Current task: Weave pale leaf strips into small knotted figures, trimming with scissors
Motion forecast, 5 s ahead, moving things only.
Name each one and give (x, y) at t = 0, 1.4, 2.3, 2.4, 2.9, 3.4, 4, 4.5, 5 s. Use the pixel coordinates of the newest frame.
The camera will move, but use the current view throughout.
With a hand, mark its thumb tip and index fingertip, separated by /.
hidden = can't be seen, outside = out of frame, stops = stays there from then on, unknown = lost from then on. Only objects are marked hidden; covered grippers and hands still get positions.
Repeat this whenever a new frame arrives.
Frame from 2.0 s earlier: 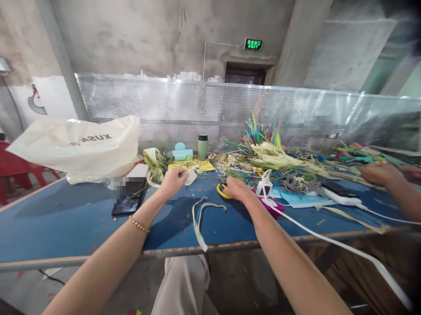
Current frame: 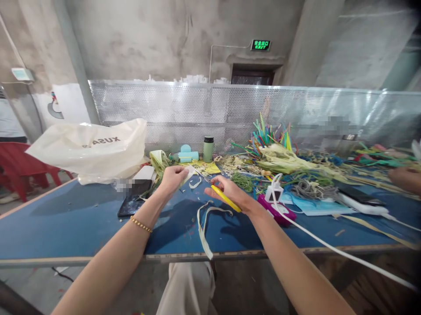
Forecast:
wide pale leaf: (188, 172) (195, 182) (175, 159) (184, 159) (190, 161) (194, 156) (196, 158) (193, 158) (199, 157)
yellow and red scissors: hidden (228, 194) (239, 193) stops
left hand: (190, 172)/(189, 177) (199, 181)/(200, 169) (190, 167)/(186, 176) (193, 169)/(188, 177) (193, 167)/(192, 173) (196, 171)/(193, 176) (197, 176)/(195, 178) (197, 179)/(194, 182) (197, 171)/(193, 180)

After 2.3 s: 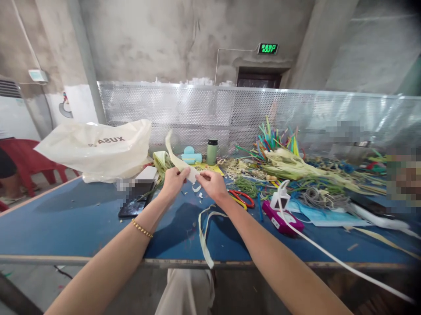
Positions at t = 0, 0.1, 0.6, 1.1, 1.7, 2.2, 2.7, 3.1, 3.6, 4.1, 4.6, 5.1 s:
wide pale leaf: (178, 161) (187, 162) (193, 164) (198, 159) (199, 161) (196, 161) (202, 160) (139, 149) (184, 152) (206, 164) stops
pale leaf strip: hidden hidden hidden hidden hidden hidden hidden (214, 179) (195, 204) (197, 217) stops
left hand: (193, 170)/(189, 179) (196, 173)/(191, 180) (196, 170)/(194, 176) (199, 175)/(196, 180) (200, 180)/(198, 182) (199, 183)/(197, 186) (199, 175)/(195, 183) (130, 144)/(134, 163) (183, 166)/(182, 168) (206, 180)/(199, 186) (204, 181)/(197, 185) (203, 184)/(196, 188)
right hand: (195, 177)/(197, 182) (195, 177)/(198, 181) (200, 173)/(201, 178) (199, 176)/(200, 180) (201, 181)/(202, 184) (199, 183)/(202, 185) (204, 178)/(203, 181) (225, 187)/(224, 186) (215, 201)/(220, 204) (202, 178)/(207, 185) (204, 184)/(208, 189) (204, 187)/(207, 190)

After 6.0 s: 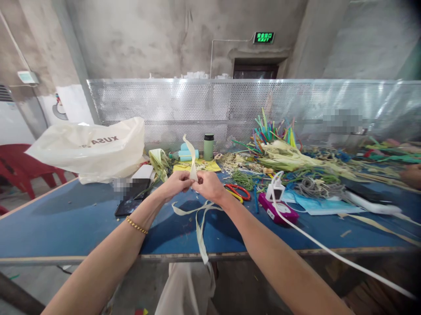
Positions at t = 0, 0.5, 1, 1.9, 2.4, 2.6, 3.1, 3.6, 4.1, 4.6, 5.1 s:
wide pale leaf: (193, 159) (192, 158) (206, 174) (199, 157) (200, 156) (199, 156) (200, 156) (199, 156) (195, 161) (205, 152) (209, 151)
pale leaf strip: hidden hidden (162, 153) (174, 144) (176, 146) (169, 149) (174, 149) (170, 163) (185, 157) (181, 159) (177, 158)
left hand: (196, 183)/(190, 185) (194, 176)/(193, 180) (132, 151)/(127, 166) (174, 165)/(173, 169) (178, 168)/(177, 173) (177, 167)/(178, 170) (178, 171)/(170, 175) (162, 175)/(161, 181) (179, 174)/(174, 178) (192, 176)/(194, 176) (180, 171)/(179, 170)
right hand: (194, 183)/(196, 186) (193, 179)/(198, 186) (216, 184)/(218, 184) (204, 176)/(208, 181) (203, 172)/(209, 180) (202, 173)/(208, 180) (202, 173)/(208, 179) (200, 173)/(206, 181) (197, 179)/(202, 183) (203, 169)/(208, 175) (206, 168)/(210, 174)

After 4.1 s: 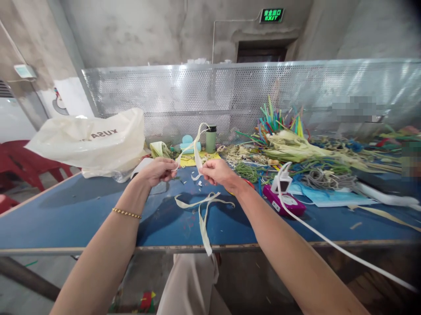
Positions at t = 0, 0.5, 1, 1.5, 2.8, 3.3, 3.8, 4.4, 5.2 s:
wide pale leaf: (197, 152) (208, 143) (212, 142) (207, 146) (200, 152) (204, 156) (178, 152) (172, 135) (183, 144)
pale leaf strip: (186, 149) (182, 150) (178, 150) (178, 151) hidden hidden hidden hidden hidden
left hand: (181, 166)/(176, 170) (194, 169)/(197, 169) (182, 163)/(181, 163) (171, 165)/(171, 162) (199, 172)/(193, 175) (196, 174)/(195, 175) (177, 153)/(173, 161) (178, 151)/(178, 155) (187, 164)/(184, 171)
right hand: (200, 172)/(205, 176) (206, 161)/(211, 167) (208, 159)/(213, 166) (205, 164)/(209, 169) (202, 172)/(201, 173) (202, 172)/(202, 172) (216, 166)/(216, 170) (245, 144)/(244, 146) (226, 144)/(226, 154)

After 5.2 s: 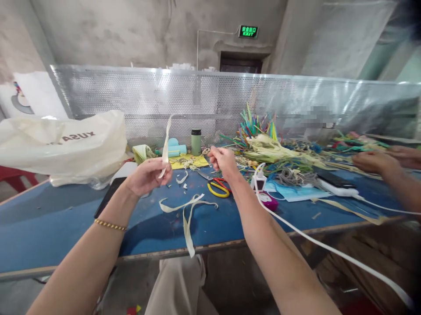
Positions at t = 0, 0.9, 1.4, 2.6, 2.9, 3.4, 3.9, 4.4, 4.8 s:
wide pale leaf: (166, 147) (164, 148) (181, 157) (185, 157) (187, 156) (189, 158) (193, 163) (189, 156) (184, 155)
pale leaf strip: (180, 207) (195, 156) (188, 157) (186, 162) (186, 162) (188, 164) (191, 168) (188, 161) (189, 165)
left hand: (170, 167)/(168, 174) (173, 163)/(174, 164) (186, 172)/(185, 180) (183, 184)/(189, 183) (189, 179)/(189, 183) (188, 183)/(190, 184) (190, 186)/(192, 187) (189, 180)/(191, 181) (188, 175)/(188, 179)
right hand: (209, 146)/(209, 156) (193, 159)/(196, 165) (182, 165)/(187, 168) (182, 168)/(186, 170) (183, 168)/(185, 169) (187, 159)/(191, 162) (199, 149)/(200, 152) (183, 167)/(183, 169) (187, 168)/(184, 167)

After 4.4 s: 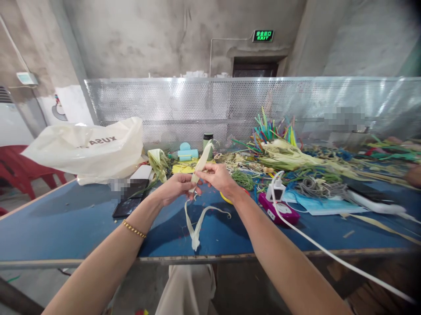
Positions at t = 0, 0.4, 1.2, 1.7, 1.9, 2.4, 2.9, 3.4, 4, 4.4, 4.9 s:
wide pale leaf: (201, 162) (196, 161) (207, 159) (203, 155) (199, 155) (198, 155) (208, 156) (207, 156) (209, 160) (196, 159) (186, 153)
pale leaf strip: (200, 167) (201, 171) (204, 175) (204, 171) (211, 164) (207, 163) (207, 163) (208, 163) (206, 163) (199, 156) (189, 147)
left hand: (201, 186)/(202, 187) (200, 181)/(200, 185) (197, 187)/(192, 194) (201, 182)/(199, 190) (196, 179)/(196, 186) (195, 181)/(193, 188) (197, 183)/(202, 186) (204, 180)/(205, 185) (202, 180)/(202, 184) (194, 178)/(191, 182) (188, 172)/(187, 174)
right hand: (195, 173)/(195, 174) (199, 174)/(196, 172) (203, 178)/(195, 175) (202, 177)/(199, 174) (204, 175)/(203, 173) (197, 173)/(202, 176) (200, 171)/(202, 173) (201, 171)/(203, 175) (198, 171)/(204, 177) (197, 174)/(204, 186) (202, 209)/(206, 213)

